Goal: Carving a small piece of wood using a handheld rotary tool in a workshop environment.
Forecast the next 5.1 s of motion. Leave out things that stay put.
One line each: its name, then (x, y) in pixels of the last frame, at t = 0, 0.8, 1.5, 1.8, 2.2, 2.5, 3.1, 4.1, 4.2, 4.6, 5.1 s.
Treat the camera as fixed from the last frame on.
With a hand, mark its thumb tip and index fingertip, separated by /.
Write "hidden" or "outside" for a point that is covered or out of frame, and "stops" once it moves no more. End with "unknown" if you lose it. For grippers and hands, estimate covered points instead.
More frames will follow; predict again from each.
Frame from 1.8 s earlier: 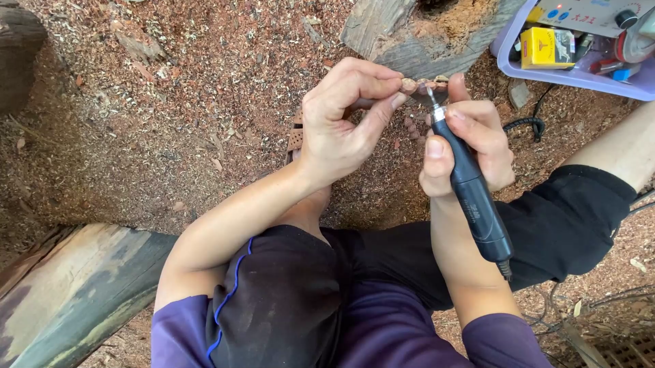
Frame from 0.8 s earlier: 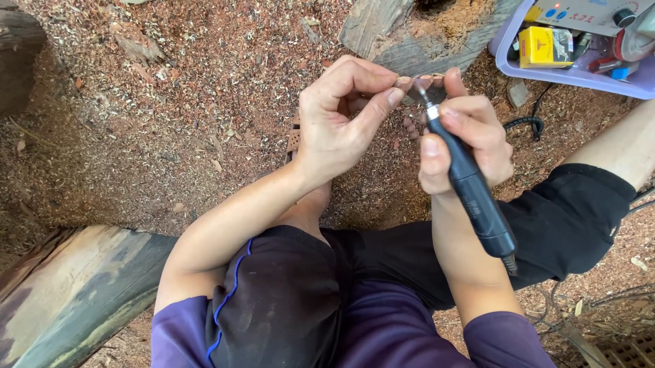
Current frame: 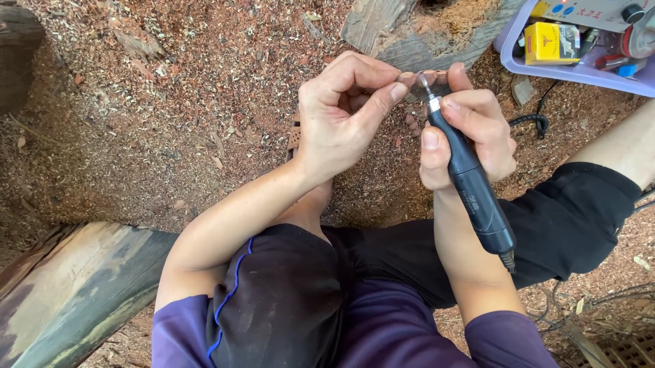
black handheld rotary tool: (471, 178) (471, 178) (473, 175) (473, 175) (472, 177) (468, 174) (467, 175) (486, 182) (481, 182) (474, 180) (472, 180)
right hand: (433, 132)/(442, 112) (431, 134)/(441, 114) (440, 128)/(453, 108) (438, 130)/(450, 108) (435, 134)/(445, 115) (434, 129)/(444, 110) (430, 129)/(439, 111) (452, 135)/(465, 114) (446, 135)/(459, 114) (437, 135)/(452, 113) (435, 135)/(446, 116)

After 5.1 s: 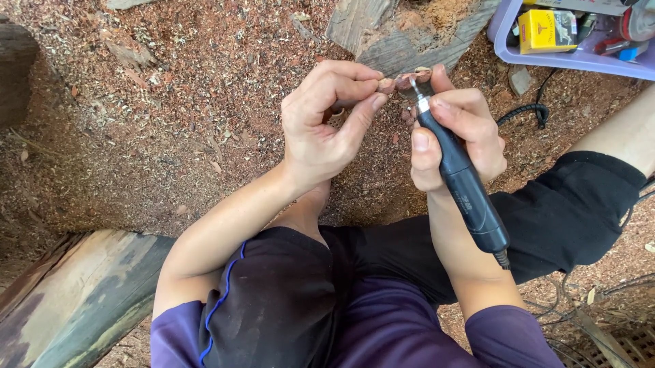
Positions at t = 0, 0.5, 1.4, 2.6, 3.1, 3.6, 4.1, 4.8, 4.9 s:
black handheld rotary tool: (461, 176) (456, 180) (462, 179) (449, 180) (467, 175) (455, 174) (475, 177) (453, 183) (450, 183)
small carved wood piece: (404, 81) (406, 80) (406, 83) (404, 82) (402, 81) (400, 80) (405, 84) (395, 92) (395, 92)
right hand: (422, 131)/(432, 112) (414, 136)/(424, 116) (422, 138)/(431, 116) (411, 137)/(420, 116) (433, 128)/(450, 105) (418, 124)/(432, 104) (440, 132)/(454, 106) (415, 140)/(427, 120) (413, 139)/(425, 117)

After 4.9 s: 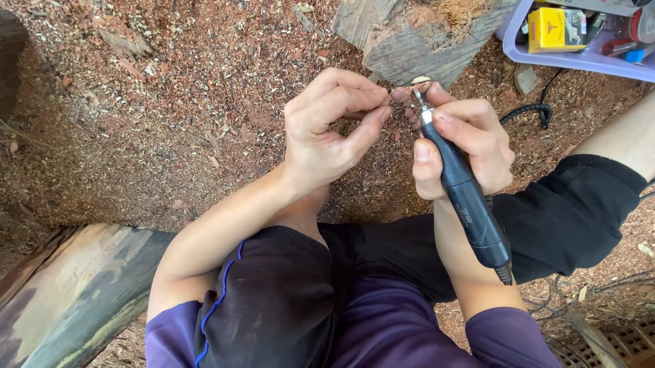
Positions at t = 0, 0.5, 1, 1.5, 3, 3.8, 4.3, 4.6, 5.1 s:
black handheld rotary tool: (462, 188) (459, 187) (462, 187) (469, 190) (462, 187) (456, 183) (452, 184) (509, 186) (580, 204)
small carved wood piece: (406, 92) (405, 92) (406, 92) (407, 93) (403, 93) (399, 90) (398, 90) (384, 75) (402, 78)
left hand: (388, 106)/(383, 99) (389, 104)/(384, 98) (388, 106)/(385, 100) (387, 104)/(383, 104) (386, 108)/(382, 104) (386, 110)/(371, 98) (387, 110)/(372, 102) (384, 106)/(366, 107) (379, 60)/(394, 30)
right hand: (424, 142)/(437, 119) (421, 140)/(434, 118) (421, 140)/(434, 117) (430, 145)/(441, 124) (420, 143)/(433, 119) (417, 140)/(427, 118) (411, 145)/(422, 117) (485, 122)/(503, 120) (564, 156)/(579, 138)

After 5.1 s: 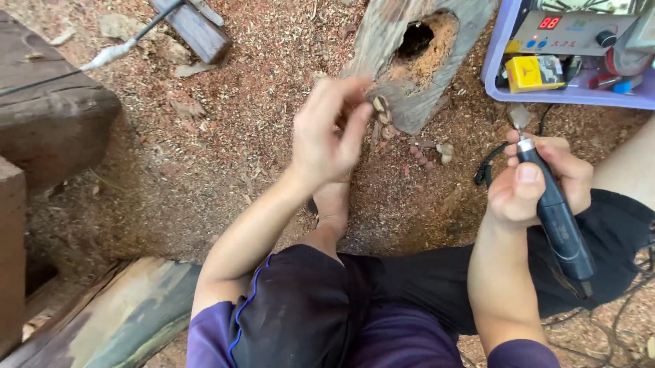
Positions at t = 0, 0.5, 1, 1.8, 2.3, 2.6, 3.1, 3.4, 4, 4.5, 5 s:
black handheld rotary tool: (553, 210) (561, 199) (607, 207) (583, 205) (475, 182) (463, 184) (463, 188) (456, 191) (452, 193) (449, 195) (447, 196)
small carved wood piece: (383, 114) (383, 136) (382, 149) (390, 140) (395, 127) stops
left hand: (365, 103)/(371, 82) (383, 105)/(412, 102) (370, 163)/(373, 149) (385, 157)/(378, 153) (380, 137)/(383, 125) (378, 144)/(373, 121) (381, 139)/(374, 123) (380, 138)/(373, 124) (379, 138)/(374, 129) stops
right hand: (528, 168)/(543, 154) (536, 156)/(549, 144) (592, 161)/(602, 137) (565, 159)/(571, 144) (437, 140)/(450, 125) (423, 141)/(436, 125) (425, 145)/(434, 127) (421, 146)/(429, 131) (414, 150)/(424, 134) (414, 153)/(422, 138) (410, 154)/(418, 141)

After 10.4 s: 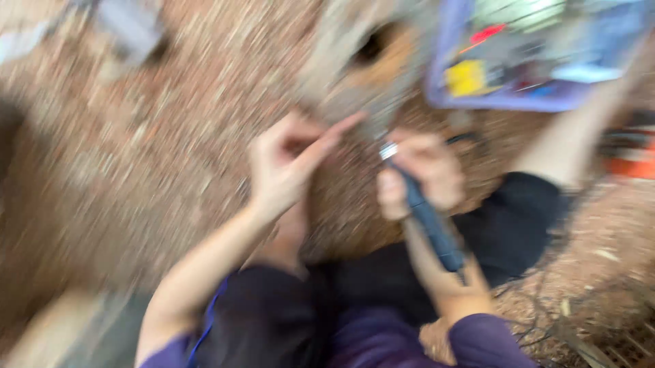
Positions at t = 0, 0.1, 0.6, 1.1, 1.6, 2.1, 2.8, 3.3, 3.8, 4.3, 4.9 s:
black handheld rotary tool: (423, 211) (435, 204) (504, 207) (481, 198) (431, 219) (418, 223) (474, 201) (481, 200) (432, 202) (408, 198) (401, 200)
small carved wood piece: (343, 126) (338, 118) (324, 119) (349, 127) (357, 142) (359, 147) (350, 119) (350, 119) (362, 125) (356, 127) (354, 128)
left hand: (337, 139)/(330, 147) (334, 137)/(328, 132) (317, 141)/(303, 123) (340, 149)/(330, 136) (344, 158)/(334, 149) (346, 161)/(336, 150) (361, 144)/(349, 140) (339, 109)/(351, 98) (348, 137)/(341, 119) (342, 138)/(336, 123) (341, 138)/(335, 127)
right hand: (412, 142)/(406, 152) (431, 137)/(427, 139) (486, 151)/(495, 137) (456, 166)/(466, 143) (392, 183)/(396, 163) (376, 185)/(381, 167) (449, 165)/(455, 143) (457, 164)/(467, 146) (394, 165)/(402, 145) (370, 161)/(375, 144) (364, 162)/(368, 145)

